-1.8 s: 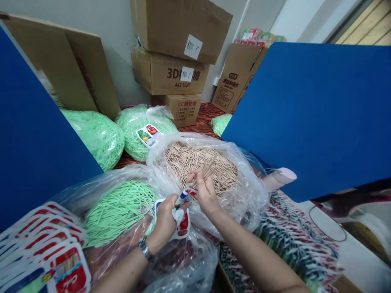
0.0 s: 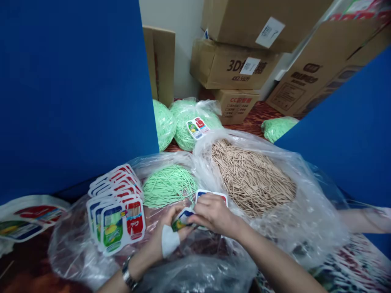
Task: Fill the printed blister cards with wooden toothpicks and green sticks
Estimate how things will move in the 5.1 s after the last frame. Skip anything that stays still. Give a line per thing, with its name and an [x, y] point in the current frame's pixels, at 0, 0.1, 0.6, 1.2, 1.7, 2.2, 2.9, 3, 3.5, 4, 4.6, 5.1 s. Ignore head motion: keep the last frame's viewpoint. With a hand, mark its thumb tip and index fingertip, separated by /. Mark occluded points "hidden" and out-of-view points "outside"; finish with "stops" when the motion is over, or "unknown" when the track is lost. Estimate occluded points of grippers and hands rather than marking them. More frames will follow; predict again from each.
printed blister card: [185, 218] [179, 221] [170, 239] [156, 232] [152, 217] [152, 207] [147, 199] [146, 199] [145, 196] [142, 204] [140, 207] [138, 215]
bunch of green sticks: hidden hidden hidden hidden [171, 167] [175, 164] [179, 166] [178, 167] [164, 178] hidden hidden hidden
left hand: [190, 225]/[188, 220] [183, 229]/[180, 231] [179, 256]/[163, 256] [169, 244]/[153, 246] [164, 225]/[154, 231] [163, 213]/[153, 220] [156, 210]/[159, 211] [156, 210]/[158, 210] [158, 204]/[159, 204] [158, 202]/[157, 197] [158, 203]/[153, 200] [155, 207]/[151, 201]
right hand: [187, 221]/[194, 221] [184, 225]/[188, 226] [158, 196]/[161, 191] [162, 188]/[163, 188] [168, 168]/[166, 170] [171, 164]/[168, 164] [170, 174]/[163, 178] [169, 176]/[161, 180] [164, 181]/[163, 163] [172, 174]/[169, 173] [168, 184]/[168, 186] [167, 191]/[167, 192]

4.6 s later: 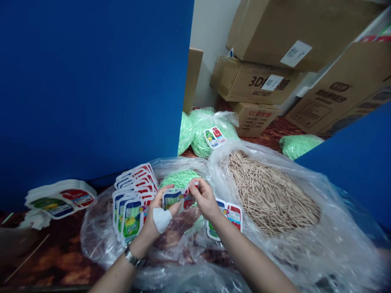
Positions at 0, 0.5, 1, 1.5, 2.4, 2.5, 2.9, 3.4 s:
printed blister card: [180, 199] [178, 205] [181, 208] [151, 217] [180, 208] stops
printed blister card: [225, 220] [225, 220] [225, 220] [227, 220] [233, 220] [232, 215] [235, 217] [228, 216]
left hand: [179, 202]/[174, 199] [175, 206]/[172, 200] [177, 211]/[172, 210] [143, 222]/[138, 216] [230, 232]/[218, 197] [230, 232]/[223, 204] [224, 227]/[221, 220] [225, 227]/[222, 223]
right hand: [190, 186]/[189, 188] [189, 192]/[188, 193] [189, 195]/[188, 195] [231, 214]/[234, 202] [238, 217]/[234, 221] [238, 216]/[234, 220] [248, 213]/[240, 204] [281, 205]/[275, 203]

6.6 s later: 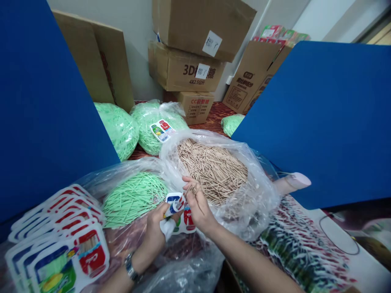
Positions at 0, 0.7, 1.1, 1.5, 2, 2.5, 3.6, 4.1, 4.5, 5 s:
printed blister card: [173, 209] [166, 212] [165, 214] [163, 215] [156, 233] [147, 250] [140, 247] [134, 239] [139, 246] [139, 245]
bunch of wooden toothpicks: [186, 194] [176, 204] [174, 207] [171, 211] hidden hidden hidden hidden hidden hidden
bunch of green sticks: hidden hidden hidden hidden hidden hidden [136, 200] [141, 182] [143, 199] [150, 192]
left hand: [177, 212]/[177, 217] [171, 221]/[171, 216] unknown
right hand: [190, 192]/[185, 187] [205, 174]/[204, 173] [207, 180]/[203, 168] [178, 206]/[171, 193] [157, 245]/[158, 233] [141, 209]/[137, 210] [133, 201]/[136, 202] [135, 186]/[136, 192] [143, 203]/[143, 198] [150, 195]/[148, 194]

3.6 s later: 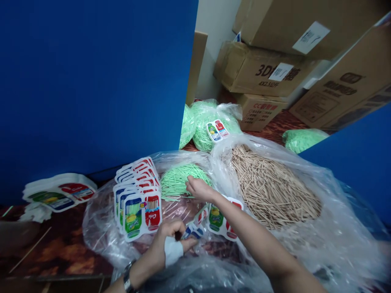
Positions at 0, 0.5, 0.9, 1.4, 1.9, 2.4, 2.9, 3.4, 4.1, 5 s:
printed blister card: [194, 225] [190, 216] [194, 225] [193, 223] [193, 219] [200, 231] [193, 215] [202, 239] [190, 206] [188, 200]
bunch of green sticks: [188, 185] [203, 171] [191, 186] [198, 182] [205, 179] [186, 194] [212, 171] [192, 198] [225, 170] hidden
left hand: [191, 239]/[180, 243] [188, 229]/[176, 234] [190, 237]/[178, 242] [191, 235]/[179, 240] [190, 231]/[179, 237] [198, 247]/[185, 249] [191, 227]/[180, 232] [199, 256]/[187, 257] [189, 217]/[179, 224] [185, 208]/[186, 210]
right hand: [187, 184]/[187, 186] [198, 173]/[196, 178] [191, 190]/[191, 185] [198, 184]/[196, 184] [203, 173]/[200, 176] [189, 195]/[187, 197] [211, 168]/[205, 169] [195, 199]/[193, 200] [220, 169]/[215, 171] unknown

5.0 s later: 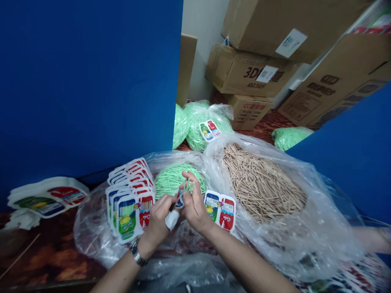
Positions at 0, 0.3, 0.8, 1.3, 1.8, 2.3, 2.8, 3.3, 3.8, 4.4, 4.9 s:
printed blister card: [180, 198] [181, 199] [180, 201] [179, 200] [176, 209] [174, 222] [173, 217] [175, 216] [174, 216] [174, 216] [171, 216]
single green stick: hidden hidden hidden hidden hidden hidden hidden hidden [196, 180] [184, 197] hidden
left hand: [178, 206]/[179, 208] [179, 205]/[177, 208] [173, 201]/[174, 203] [178, 202]/[171, 195] [174, 208]/[173, 198] [170, 226]/[169, 221] [170, 226]/[172, 221] [170, 222]/[173, 215] [172, 221]/[173, 210] [174, 223]/[175, 212] [173, 223]/[173, 216]

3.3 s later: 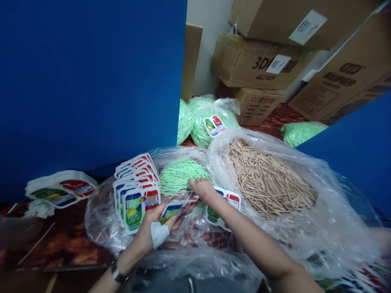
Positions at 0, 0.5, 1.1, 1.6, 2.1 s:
printed blister card: [178, 211] [178, 211] [177, 210] [175, 211] [137, 210]
single green stick: hidden [199, 176] [187, 192] hidden hidden
left hand: [174, 216]/[177, 210] [176, 215]/[177, 205] [178, 218]/[179, 206] [177, 217]/[177, 210] [132, 211]/[116, 197]
right hand: [194, 186]/[191, 183] [199, 183]/[193, 169] [189, 197]/[191, 180] [179, 212]/[175, 210] [232, 198]/[233, 189]

